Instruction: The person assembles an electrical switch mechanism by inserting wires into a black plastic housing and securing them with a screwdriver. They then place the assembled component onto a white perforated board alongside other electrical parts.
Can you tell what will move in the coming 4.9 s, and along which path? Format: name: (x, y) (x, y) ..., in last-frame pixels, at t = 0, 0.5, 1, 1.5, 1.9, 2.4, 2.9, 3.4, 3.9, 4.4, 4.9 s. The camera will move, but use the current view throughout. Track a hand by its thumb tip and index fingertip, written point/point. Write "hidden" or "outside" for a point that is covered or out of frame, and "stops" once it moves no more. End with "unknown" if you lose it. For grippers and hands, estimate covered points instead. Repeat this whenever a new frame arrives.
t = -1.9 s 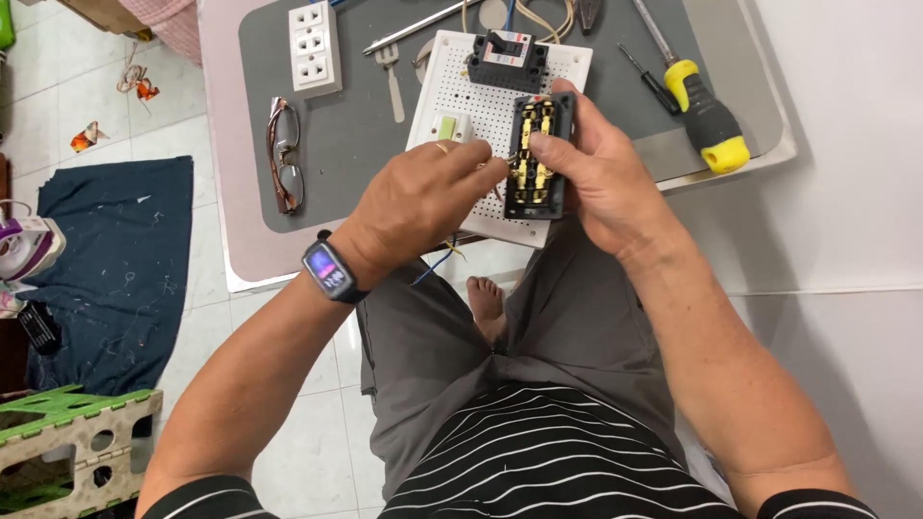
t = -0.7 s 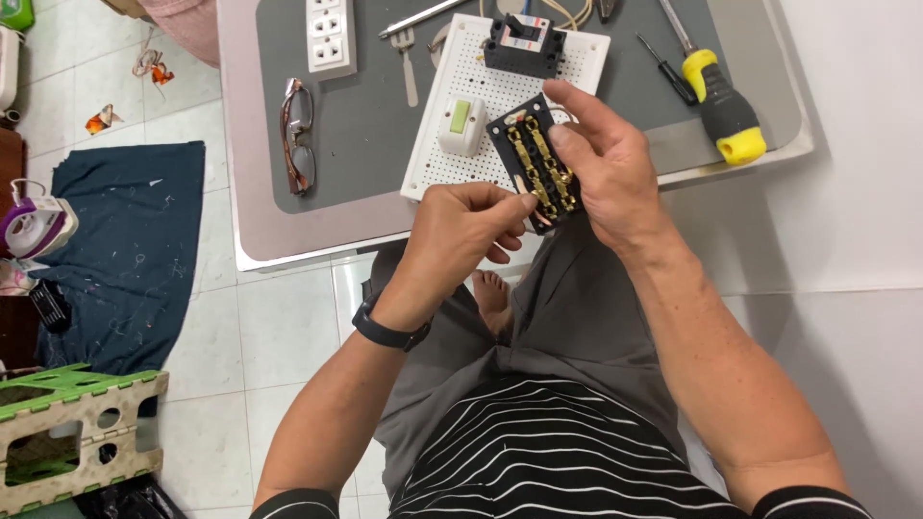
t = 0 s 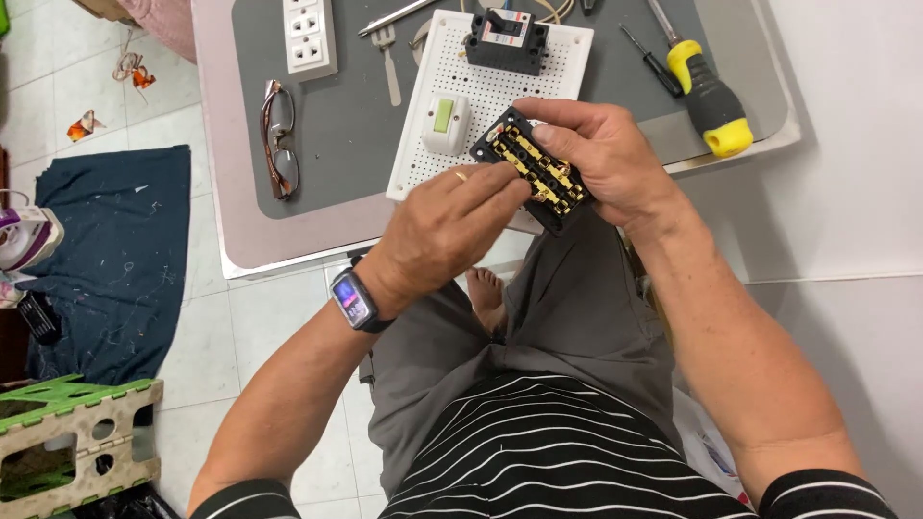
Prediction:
black socket housing with brass contacts: (535, 169) (526, 155) (554, 139) (539, 139) (545, 137) (540, 136) (536, 142) (535, 148) (535, 149) (529, 142) (525, 136)
beige wire: (515, 210) (517, 223) (547, 156) (546, 165) (556, 178) (554, 174) (547, 168) (550, 178) (544, 180) hidden hidden
left hand: (505, 191)/(523, 187) (518, 173)/(525, 173) (530, 170)/(531, 124) (533, 153)/(527, 161) (539, 151)/(540, 136) (535, 149)/(539, 140) (526, 150)/(529, 142) (535, 164)/(531, 149) (528, 158)/(526, 155) (533, 169)/(517, 170) (536, 148)/(524, 149)
right hand: (532, 130)/(514, 107) (530, 113)/(510, 82) (559, 99)/(531, 63) (559, 88)/(536, 86) (582, 118)/(558, 103) (560, 177)/(566, 176) (560, 163)/(562, 174) (556, 180)/(558, 189) (558, 186)/(557, 195) (556, 189)/(552, 207) (545, 181)/(557, 169)

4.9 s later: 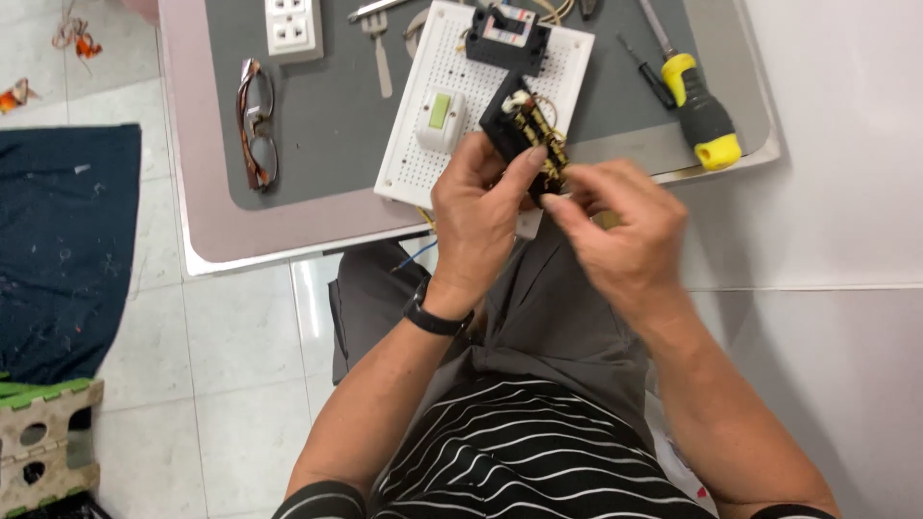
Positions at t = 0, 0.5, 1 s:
right hand: (546, 185)/(559, 173) (548, 165)/(553, 164) (555, 164)/(550, 160)

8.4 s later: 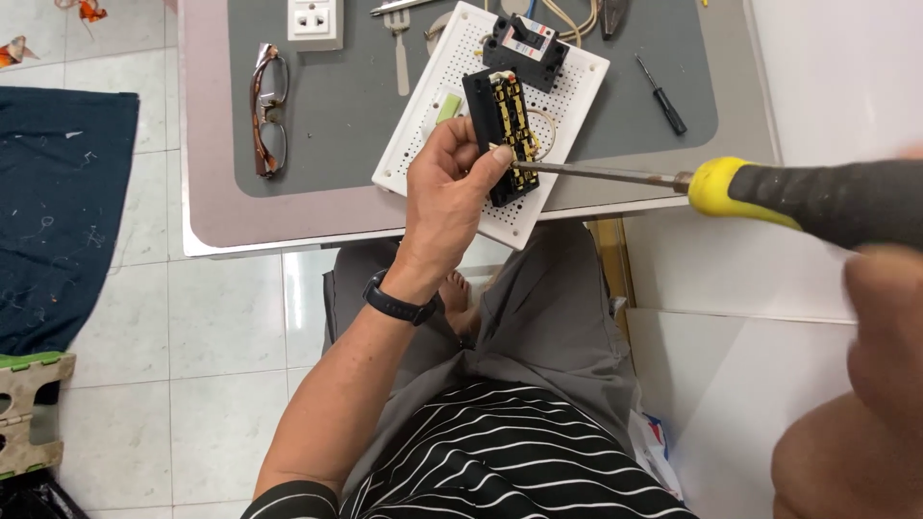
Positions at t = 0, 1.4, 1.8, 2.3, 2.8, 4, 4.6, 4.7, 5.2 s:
black socket housing with brass contacts: (502, 134) (497, 150) (481, 195) (498, 226) (488, 178) (491, 147) (521, 115) (524, 116) (454, 81)
white perforated board with breaker and switch: (483, 123) (483, 123) (483, 123) (483, 123) (483, 123) (483, 123) (498, 122) (498, 121) (460, 60)
large yellow and black screwdriver: (772, 193) (906, 81) (733, 81) (715, 89) stops
yellow wire: hidden hidden (533, 167) (533, 167) (533, 167) (533, 167) (533, 167) (533, 167) (509, 160)
left hand: (505, 150)/(494, 132) (484, 154)/(472, 156) (437, 202)/(443, 130) (453, 214)/(514, 171) (426, 147)/(509, 154) (508, 167)/(472, 93) (534, 165)/(504, 107) (568, 169)/(504, 109) (490, 158)/(454, 36)
right hand: outside (848, 122)/(920, 109) (728, 112)/(774, 102) (740, 116)/(777, 71) (527, 240)/(543, 209) (562, 163)/(570, 147) (556, 215)/(542, 197) (542, 213)/(531, 199) (529, 184)/(535, 161)

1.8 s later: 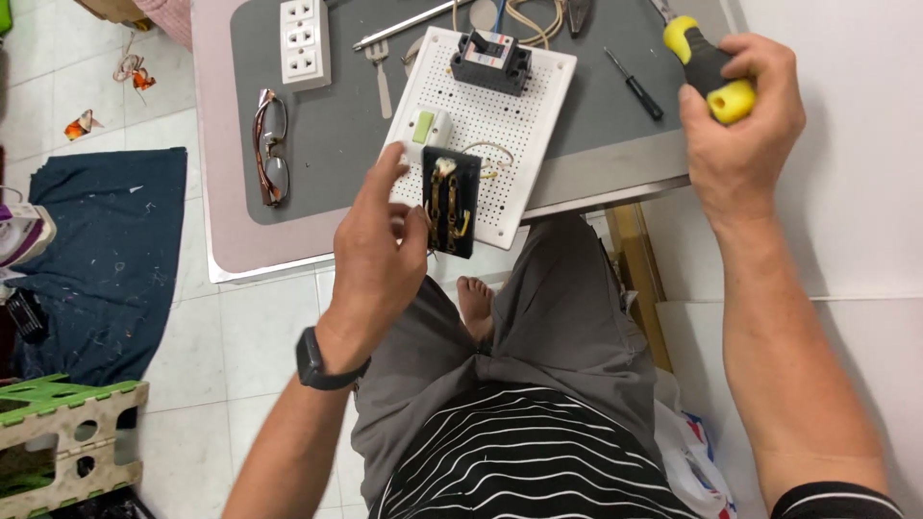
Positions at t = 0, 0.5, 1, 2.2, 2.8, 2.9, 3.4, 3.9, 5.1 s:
black socket housing with brass contacts: (450, 202) (473, 229) (454, 185) (452, 156) (468, 124) (466, 125) (394, 103) (345, 74) (340, 62)
white perforated board with breaker and switch: (477, 136) (477, 136) (477, 136) (477, 136) (481, 131) (479, 130) (433, 79) (388, 93) (385, 93)
large yellow and black screwdriver: (699, 58) (682, 69) stops
yellow wire: (464, 223) (464, 223) (464, 223) (464, 223) (464, 223) (464, 223) (467, 166) (424, 187) (425, 193)
beige wire: (493, 148) (493, 148) (493, 148) (493, 148) (493, 148) (493, 148) (493, 148) (493, 148) (437, 148)
left hand: (410, 213)/(405, 147) (430, 223)/(479, 176) (394, 164)/(468, 161) (466, 173)/(432, 109) (485, 169)/(455, 118) (508, 168)/(454, 121) (435, 167)/(393, 62) (388, 131)/(351, 43) (358, 115)/(330, 34)
right hand: (692, 91)/(732, 74) (702, 92)/(732, 43) (497, 240)/(509, 209) (525, 162)/(531, 146) (527, 213)/(517, 197) (511, 212)/(504, 200) (483, 186)/(482, 164) (451, 202)/(441, 209) (464, 153)/(467, 159)

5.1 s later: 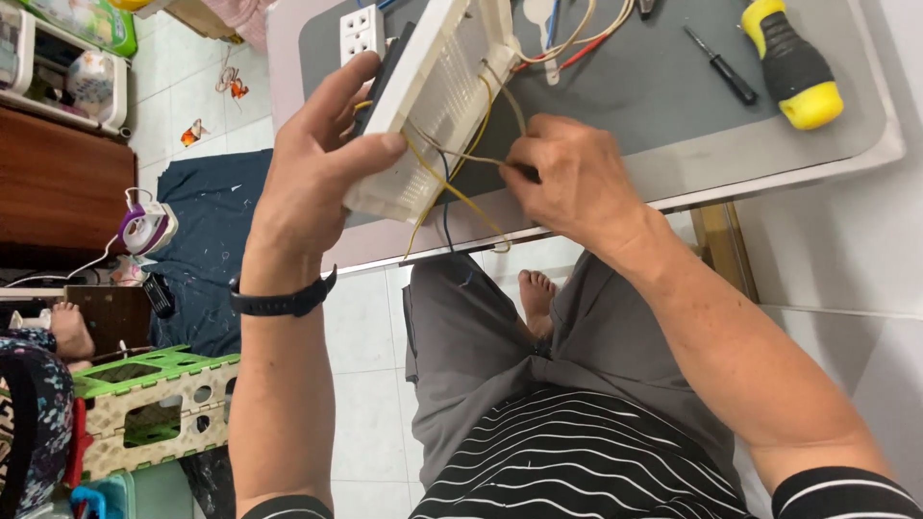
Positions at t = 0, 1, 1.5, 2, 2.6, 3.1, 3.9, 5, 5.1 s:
black socket housing with brass contacts: (381, 89) (391, 105) (433, 149) (493, 175) (538, 180) (572, 179) (568, 165) (558, 158) (555, 154)
white perforated board with breaker and switch: (437, 101) (444, 95) (503, 94) (540, 136) (537, 147) (549, 153) (540, 142) (533, 134) (532, 133)
beige wire: (483, 160) (434, 156) hidden hidden hidden hidden hidden hidden hidden
left hand: (397, 142)/(374, 60) (417, 159)/(390, 69) (467, 201)/(439, 98) (518, 237)/(475, 134) (549, 227)/(505, 161) (539, 226)/(518, 175) (580, 238)/(570, 139) (533, 248)/(484, 161) (539, 250)/(486, 158)
right hand: (513, 162)/(516, 168) (443, 153)/(445, 153) (469, 180)/(460, 143) (507, 194)/(520, 196) (598, 201)/(580, 193) (613, 198)/(597, 175) (595, 213)/(615, 138) (567, 231)/(594, 141) (565, 228)/(592, 138)

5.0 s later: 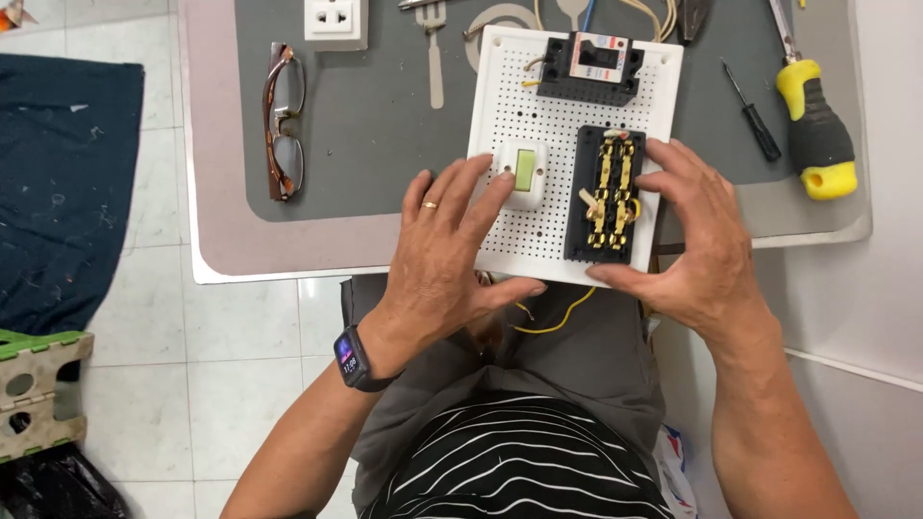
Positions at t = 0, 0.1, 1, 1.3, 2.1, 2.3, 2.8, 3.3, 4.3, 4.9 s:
black socket housing with brass contacts: (606, 195) (605, 190) (614, 206) (614, 206) (614, 206) (614, 206) (614, 206) (628, 180) (632, 159) (658, 172)
white perforated board with breaker and switch: (570, 156) (569, 154) (568, 158) (578, 171) (558, 153) (558, 153) (558, 153) (560, 148) (570, 157) (588, 191)
left hand: (545, 284)/(511, 178) (550, 286)/(516, 175) (458, 54)/(442, 22) (447, 34)/(436, 55) (389, 153)/(380, 160) (395, 165)/(382, 177) (424, 190)/(416, 158) (631, 230)/(599, 177) (627, 208)/(617, 122) (616, 208)/(617, 182)
right hand: (586, 270)/(641, 180) (587, 267)/(640, 177) (643, 270)/(669, 239) (662, 282)/(678, 257) (668, 284)/(675, 258) (757, 297)/(755, 274) (769, 281)/(779, 263) (648, 265)/(647, 236) stops

